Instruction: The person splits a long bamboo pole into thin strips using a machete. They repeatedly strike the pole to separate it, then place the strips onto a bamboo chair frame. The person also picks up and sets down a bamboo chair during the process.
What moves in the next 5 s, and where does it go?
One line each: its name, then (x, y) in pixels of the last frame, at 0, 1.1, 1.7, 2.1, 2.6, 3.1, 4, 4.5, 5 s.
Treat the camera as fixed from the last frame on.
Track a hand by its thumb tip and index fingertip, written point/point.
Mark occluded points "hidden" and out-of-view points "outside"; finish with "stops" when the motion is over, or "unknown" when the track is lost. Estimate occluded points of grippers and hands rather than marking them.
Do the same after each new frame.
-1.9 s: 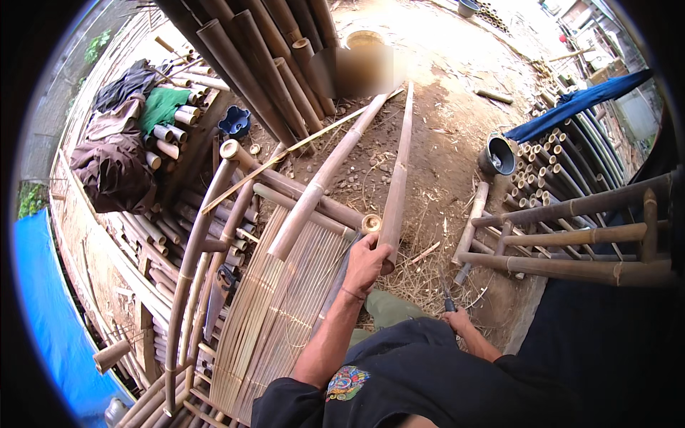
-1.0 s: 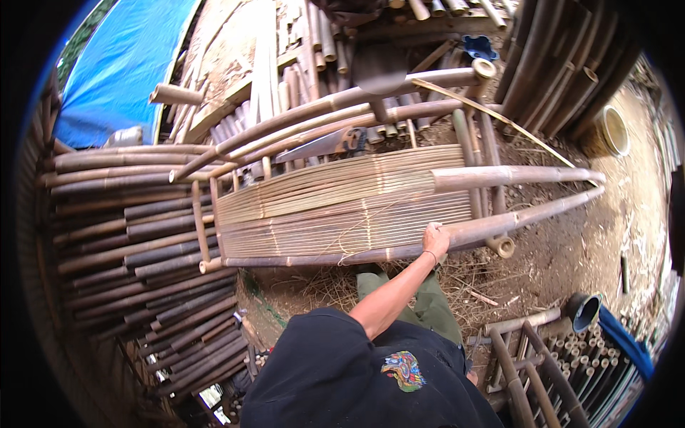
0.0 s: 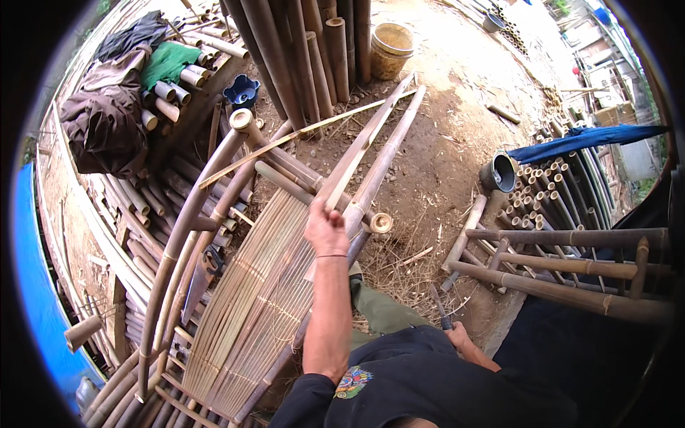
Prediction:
machete: (441, 308) (447, 323) (450, 275) (393, 229) (410, 231) (377, 377) (381, 387) (386, 390) (485, 385)
long split bamboo half: (375, 180) (375, 180) (397, 193) (386, 252) (356, 293) (353, 348) (420, 250) (364, 256) (394, 391)
split bamboo half: (351, 160) (329, 142) (323, 122) stops
left hand: (317, 196)/(320, 206) (284, 224)/(283, 227) (347, 301)/(325, 297) (323, 389)/(301, 393) outside (267, 421)/(259, 418) unknown
right hand: (441, 331)/(450, 324) (445, 342)/(457, 335) (436, 294)/(437, 299) (382, 228)/(376, 237) (408, 240)/(385, 231) (382, 367)/(356, 356) (364, 392)/(358, 372) (358, 408)/(356, 398) (425, 404)/(436, 392)

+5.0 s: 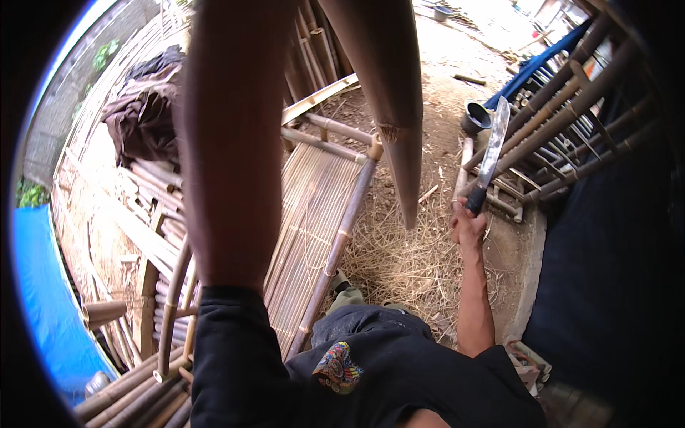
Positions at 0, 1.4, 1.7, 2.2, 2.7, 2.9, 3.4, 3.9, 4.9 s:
machete: (490, 155) (430, 321) (434, 348) (444, 427) outside outside outside outside outside
long split bamboo half: (387, 91) (414, 340) (397, 379) (473, 288) (446, 292) (445, 318) (443, 350) (451, 357) (456, 350)
right hand: (455, 204)/(461, 199) (425, 352)/(399, 341) (407, 369)/(384, 358) outside/(419, 427) outside outside outside outside outside

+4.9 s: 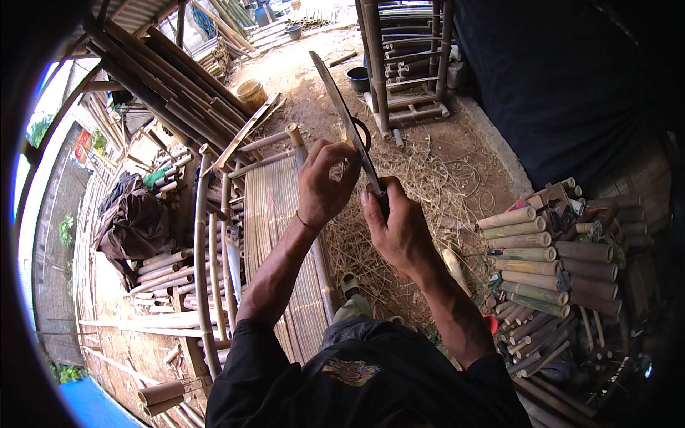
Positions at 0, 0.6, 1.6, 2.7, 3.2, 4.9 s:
machete: (354, 134) (376, 165) (377, 61) (285, 101) (303, 100) (299, 113)
long split bamboo half: (360, 133) hidden (358, 59) (274, 45) (288, 29) (248, 63)
thin bamboo strip: hidden hidden hidden (265, 53) (285, 37) (234, 71)
left hand: (352, 163)/(351, 152) (399, 66)/(383, 16) (366, 46)/(364, 42) (241, 39)/(234, 35) (250, 12)/(248, 12) (218, 61)/(208, 58)
right hand: (364, 198)/(375, 193) (366, 177)/(378, 177) (378, 87)/(394, 85) (283, 114)/(292, 116) (304, 109)/(313, 108) (301, 129)/(313, 128)

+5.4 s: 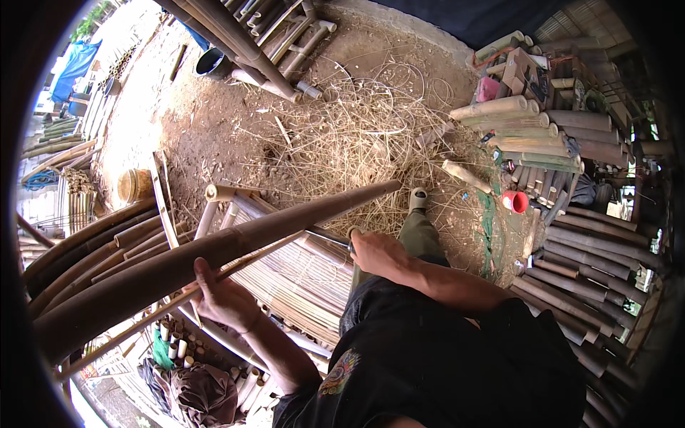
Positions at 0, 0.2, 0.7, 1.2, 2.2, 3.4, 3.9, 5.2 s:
machete: (332, 239) (330, 243) (368, 214) (352, 213) (380, 201) (350, 202) (384, 199) (180, 280)
long split bamboo half: (214, 248) (215, 246) (239, 248) (266, 238) (273, 231) (298, 209) (298, 214) (169, 273)
thin bamboo strip: (193, 293) (198, 293) (260, 256) (281, 236) (287, 232) (325, 186) (340, 188) (151, 420)
left hand: (193, 264)/(188, 260) (190, 255)/(195, 268) (194, 252)/(193, 254) (143, 269)/(125, 260) (132, 247)/(116, 238) (305, 182)/(310, 193) (284, 192)/(292, 194) (151, 374)/(156, 364)
right hand: (351, 256)/(360, 244) (347, 262)/(355, 249) (373, 220)/(384, 219) (372, 219)/(379, 214) (386, 214)/(391, 213) (359, 210)/(365, 201) (381, 205)/(386, 206) (219, 283)/(217, 275)

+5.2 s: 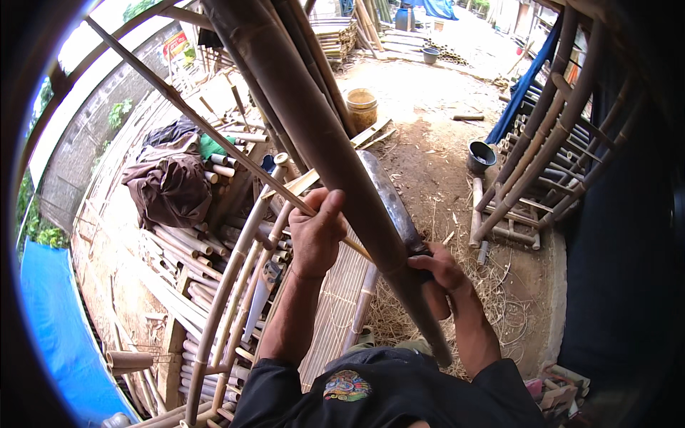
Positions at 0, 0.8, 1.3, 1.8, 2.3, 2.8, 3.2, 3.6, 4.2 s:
machete: (396, 214) (394, 115) (371, 194) (378, 163) (392, 247) (435, 342) (469, 385) (503, 402) (474, 336)
long split bamboo half: (342, 177) (383, 141) (360, 214) (338, 220) (355, 170) stops
thin bamboo strip: (246, 160) (300, 122) (344, 208) (345, 220) (366, 281) (309, 355) (399, 390) (524, 379) (517, 350)
left hand: (334, 188)/(340, 193) (286, 198)/(286, 202) (337, 298)/(342, 304) (335, 308)/(340, 316) (325, 311)/(322, 324) (157, 355)/(169, 361) outside (539, 413)/(518, 397) (518, 372)/(511, 356)
right hand: (413, 255)/(404, 247) (383, 124)/(384, 129) (362, 191)/(364, 199) (369, 169)/(371, 172) (381, 259)/(376, 265) (444, 321)/(438, 326) (479, 370)/(468, 375) (500, 406)/(494, 407) (479, 370)/(480, 369)

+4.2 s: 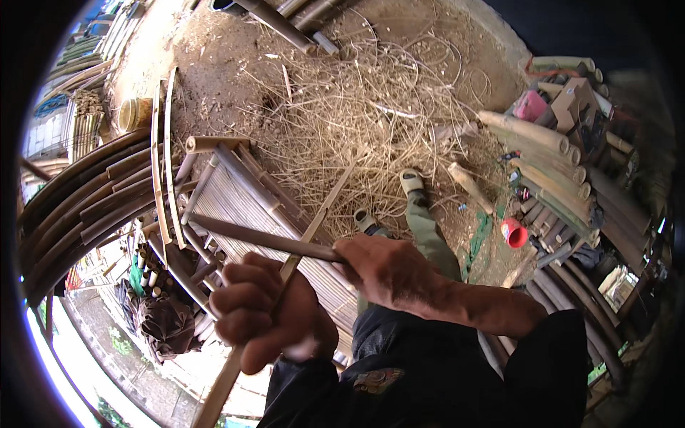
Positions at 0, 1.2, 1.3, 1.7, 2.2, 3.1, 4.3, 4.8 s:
machete: (278, 242) (331, 170) (346, 158) (351, 155) (378, 156) (377, 156) (144, 242) (213, 341)
thin bamboo strip: (294, 260) (334, 159) (338, 155) (339, 152) (330, 168) (310, 190) (232, 318) (201, 323)
left hand: (250, 381)/(262, 316) (292, 213)/(306, 192) (295, 206)/(311, 188) (293, 190)/(308, 176) (263, 206)/(272, 194) (235, 240)/(240, 230) (282, 365)/(288, 350) (260, 359)/(259, 349)
right hand: (348, 259)/(354, 250) (359, 177)/(367, 179) (361, 174)/(370, 177) (364, 170)/(370, 173) (389, 165)/(395, 169) (374, 163)/(376, 173) (172, 261)/(185, 234) (233, 354)/(237, 327)

